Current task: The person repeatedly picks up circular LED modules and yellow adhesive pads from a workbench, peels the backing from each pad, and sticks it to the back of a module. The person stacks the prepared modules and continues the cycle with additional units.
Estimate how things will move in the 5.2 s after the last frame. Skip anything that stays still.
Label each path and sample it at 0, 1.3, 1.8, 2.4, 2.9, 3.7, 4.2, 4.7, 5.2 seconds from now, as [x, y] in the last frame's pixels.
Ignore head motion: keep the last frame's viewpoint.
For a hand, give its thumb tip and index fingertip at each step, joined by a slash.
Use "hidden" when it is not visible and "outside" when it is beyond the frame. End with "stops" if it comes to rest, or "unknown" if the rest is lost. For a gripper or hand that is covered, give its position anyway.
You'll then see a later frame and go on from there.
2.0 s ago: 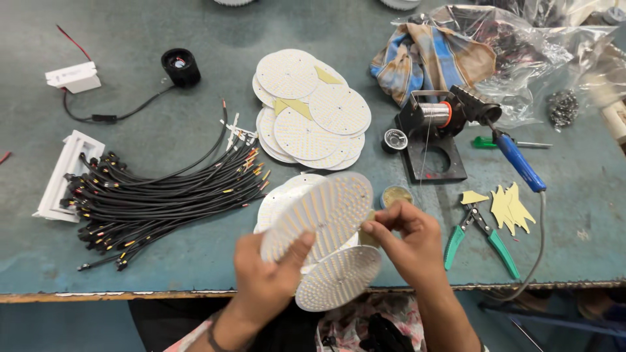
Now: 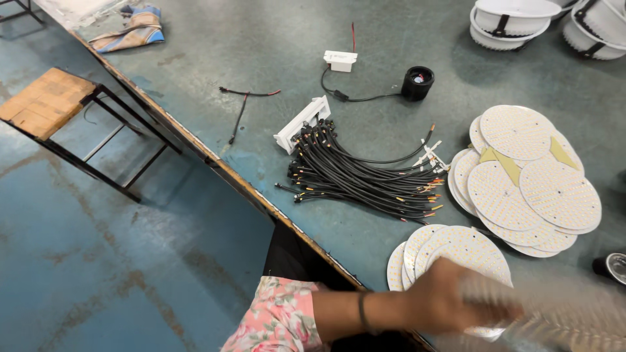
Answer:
round white LED board: [548, 303] [601, 251] [513, 272] outside [508, 320] [489, 279] [479, 297] [479, 297] hidden
round white LED board: hidden outside outside outside outside outside [445, 286] [441, 310] [444, 287]
yellow tab piece: hidden [489, 281] [438, 280] [468, 304] [483, 327] [417, 267] [406, 216] [415, 241] [418, 256]
left hand: [516, 320]/[528, 303] [504, 327]/[500, 322] [453, 323]/[458, 316] [479, 319]/[472, 331] [482, 343]/outside [423, 283]/[418, 301] [416, 226]/[429, 234] [411, 240]/[420, 266] [426, 277]/[405, 280]

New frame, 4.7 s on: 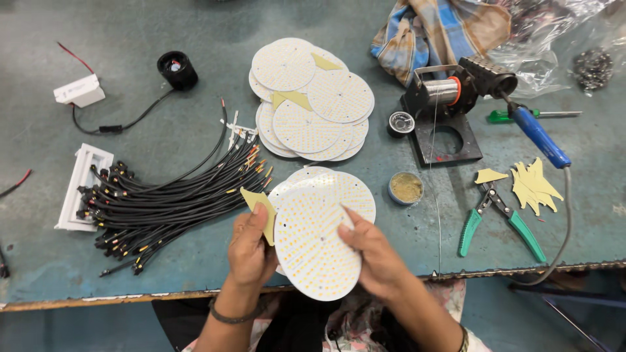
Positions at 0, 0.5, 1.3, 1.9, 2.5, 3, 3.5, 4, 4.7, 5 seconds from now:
round white LED board: [320, 241] [308, 224] stops
yellow tab piece: [260, 209] [267, 220] [510, 173] hidden hidden hidden hidden hidden hidden hidden
round white LED board: [286, 65] [286, 65] [286, 65] [286, 65] [274, 48] [292, 221] [340, 280] [335, 272] [323, 263] [330, 273]
round white LED board: [340, 97] [340, 97] [340, 97] [340, 97] [346, 106] [354, 286] [367, 280] [379, 274] [366, 286] [361, 291]
yellow tab piece: [326, 63] [326, 63] [326, 63] [326, 63] [334, 37] [365, 214] hidden hidden [383, 300] [390, 291]
yellow tab piece: [291, 99] [291, 99] [291, 99] [291, 99] [277, 107] [289, 291] hidden hidden [293, 314] hidden
left hand: [257, 210]/[277, 224] [282, 231]/[274, 245] [322, 263]/[316, 262] [282, 255]/[277, 260] [254, 211]/[252, 199] [266, 219]/[278, 208] [305, 277]/[306, 252] [317, 268]/[300, 258] [296, 241]/[300, 218] [303, 267]/[286, 258]
right hand: [342, 226]/[330, 202] [332, 216]/[340, 187] [465, 185]/[481, 161] [312, 112]/[336, 41] [357, 84]/[360, 63] [369, 220]/[365, 201] [381, 246]/[396, 248] [401, 245]/[416, 249] [386, 284]/[395, 281] [385, 252]/[398, 252]

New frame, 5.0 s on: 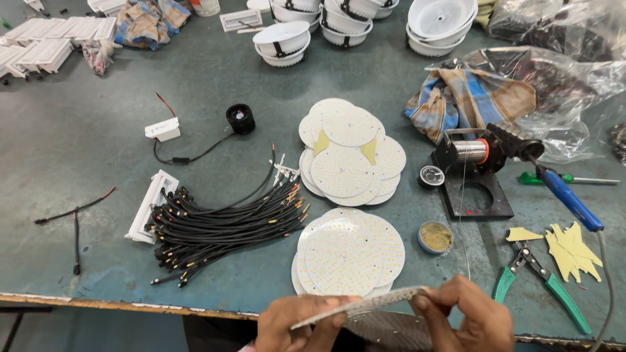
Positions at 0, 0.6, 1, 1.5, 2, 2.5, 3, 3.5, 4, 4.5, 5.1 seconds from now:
round white LED board: [360, 306] [368, 307] [358, 272] [393, 207] [402, 212] [375, 201] [425, 241] [383, 241] [429, 235] [430, 214] [357, 254]
round white LED board: [388, 330] [399, 341] [395, 315] [395, 310] [394, 315] [373, 310] [368, 330] [372, 344] [364, 345] [311, 329] [324, 259]
yellow tab piece: [418, 335] [433, 319] [427, 317] [443, 268] [431, 272] [546, 232] hidden hidden hidden hidden hidden
yellow tab piece: hidden hidden hidden [340, 263] [341, 269] [331, 250] [353, 258] [366, 261] [354, 261] [290, 259] [267, 225]
left hand: [335, 297]/[319, 287] [354, 296]/[338, 283] [342, 278]/[330, 268] [364, 273]/[374, 280] [361, 274]/[370, 282] [349, 257]/[360, 261] [356, 266]/[365, 276] [363, 277]/[377, 293] [355, 274]/[364, 285] [298, 268]/[303, 275] [274, 233]/[290, 232]
right hand: [414, 294]/[426, 296] [433, 315]/[444, 311] [427, 311]/[437, 312] [451, 264]/[454, 253] [421, 271]/[430, 264] [541, 248]/[550, 242] [455, 257]/[449, 239] [408, 229]/[389, 221] [452, 256]/[453, 224] [437, 227]/[467, 195] [377, 265]/[373, 227]

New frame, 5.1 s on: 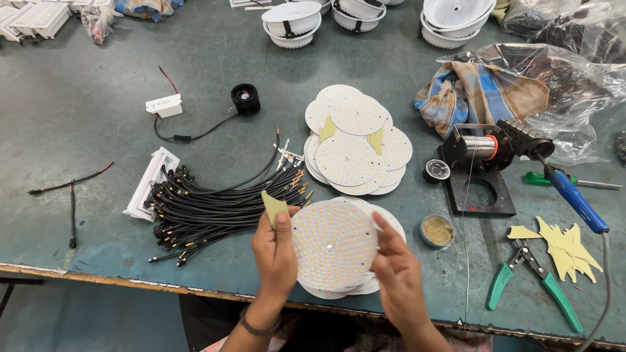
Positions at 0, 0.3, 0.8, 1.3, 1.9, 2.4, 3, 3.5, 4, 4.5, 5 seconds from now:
round white LED board: [331, 245] [362, 256] [354, 264] [347, 249] [340, 246] stops
yellow tab piece: [275, 208] [299, 222] [287, 219] [259, 227] [443, 235] [557, 239] hidden hidden hidden hidden hidden
round white LED board: [357, 114] [357, 114] [357, 114] [357, 114] [357, 114] [357, 114] [352, 116] [328, 93] [426, 262] [398, 301] [417, 301]
round white LED board: [347, 159] [347, 159] [347, 159] [347, 159] [347, 159] [347, 159] [329, 160] [310, 166] [442, 329] [432, 345] [443, 346]
yellow tab piece: [376, 141] [376, 141] [376, 141] [376, 141] [376, 141] [376, 141] [360, 147] [349, 136] [483, 273] [459, 309] [474, 310]
yellow tab piece: [328, 129] [328, 129] [328, 129] [328, 129] [328, 129] [328, 129] [319, 124] [288, 116] [391, 327] [374, 338] hidden
left hand: [283, 217]/[298, 217] [308, 226]/[315, 236] [301, 228]/[303, 229] [277, 227]/[276, 227] [392, 290]/[387, 276] [339, 191]/[333, 188] [337, 154]/[309, 111] [303, 143]/[301, 138] [358, 287]/[369, 255] [389, 301]/[390, 296] [399, 300]/[396, 289]
right hand: [384, 254]/[381, 217] [406, 241]/[404, 218] [404, 255]/[409, 236] [377, 229]/[375, 214] [452, 259]/[448, 253] [556, 254]/[562, 241] [495, 266]/[500, 254] [469, 249]/[466, 231] [485, 282]/[481, 267] [463, 318]/[456, 320] [472, 315]/[473, 311]

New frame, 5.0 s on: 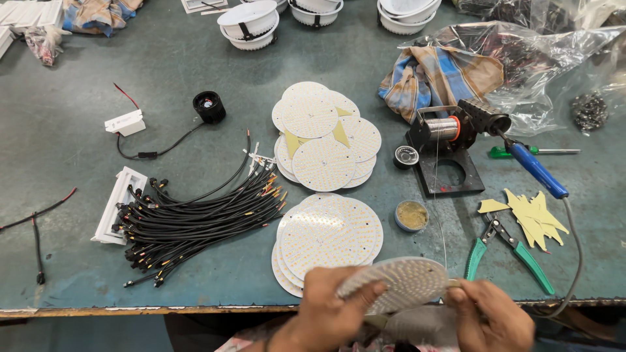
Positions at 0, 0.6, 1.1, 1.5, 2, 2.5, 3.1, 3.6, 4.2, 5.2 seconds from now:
round white LED board: [394, 285] [410, 293] [399, 283] [375, 267] [369, 283] [418, 212] [408, 210] [387, 197] [408, 215] [425, 211]
round white LED board: [424, 324] [428, 314] [419, 316] [402, 329] [403, 332] [401, 306] [391, 311] [386, 302] [380, 314] [370, 306]
yellow tab piece: [453, 285] [443, 291] [435, 296] [429, 300] [432, 314] [455, 276] [444, 282] [452, 280] hidden hidden
yellow tab piece: hidden hidden hidden [354, 312] [342, 320] [350, 261] [345, 251] [336, 245] [349, 247] [339, 244]
left hand: [378, 285]/[375, 275] [392, 301]/[390, 289] [383, 286]/[382, 277] [368, 258]/[370, 252] [357, 281]/[359, 275] [371, 284]/[384, 266] [368, 260]/[382, 258] [359, 251]/[374, 247] [370, 260]/[377, 263] [340, 263]/[357, 266]
right hand: [452, 290]/[453, 286] [459, 290]/[462, 286] [453, 295]/[458, 288] [433, 297]/[436, 292] [428, 292]/[421, 300] [468, 255]/[458, 254] [447, 269]/[444, 260] [463, 275]/[475, 272] [469, 233]/[453, 214] [446, 240]/[447, 222]

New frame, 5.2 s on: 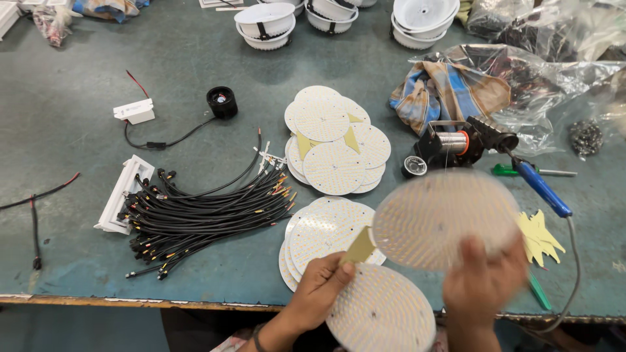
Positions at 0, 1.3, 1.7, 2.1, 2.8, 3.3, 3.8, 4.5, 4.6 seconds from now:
round white LED board: [379, 311] [362, 257] [348, 275] [349, 272] [334, 243] [325, 244] stops
yellow tab piece: [359, 247] [301, 218] [302, 234] [277, 225] [337, 243] [516, 217] [511, 239] stops
joined pair of round LED boards: [328, 142] [328, 142] [328, 142] [328, 142] [328, 142] [328, 142] [328, 142] [377, 147] [399, 184]
left hand: [351, 267]/[366, 271] [307, 239]/[299, 237] [307, 250]/[308, 258] [292, 240]/[293, 244] [332, 262]/[324, 266] [340, 268]/[335, 264] [321, 176]/[301, 195] [332, 221]/[327, 230] [350, 256]/[343, 264]
right hand: [457, 251]/[458, 233] [387, 264]/[399, 240] [378, 257]/[369, 236] [376, 267]/[381, 242] [354, 237]/[361, 214] [492, 218]/[496, 205] [408, 224]/[409, 204] [428, 218]/[407, 198] [432, 214]/[414, 198]

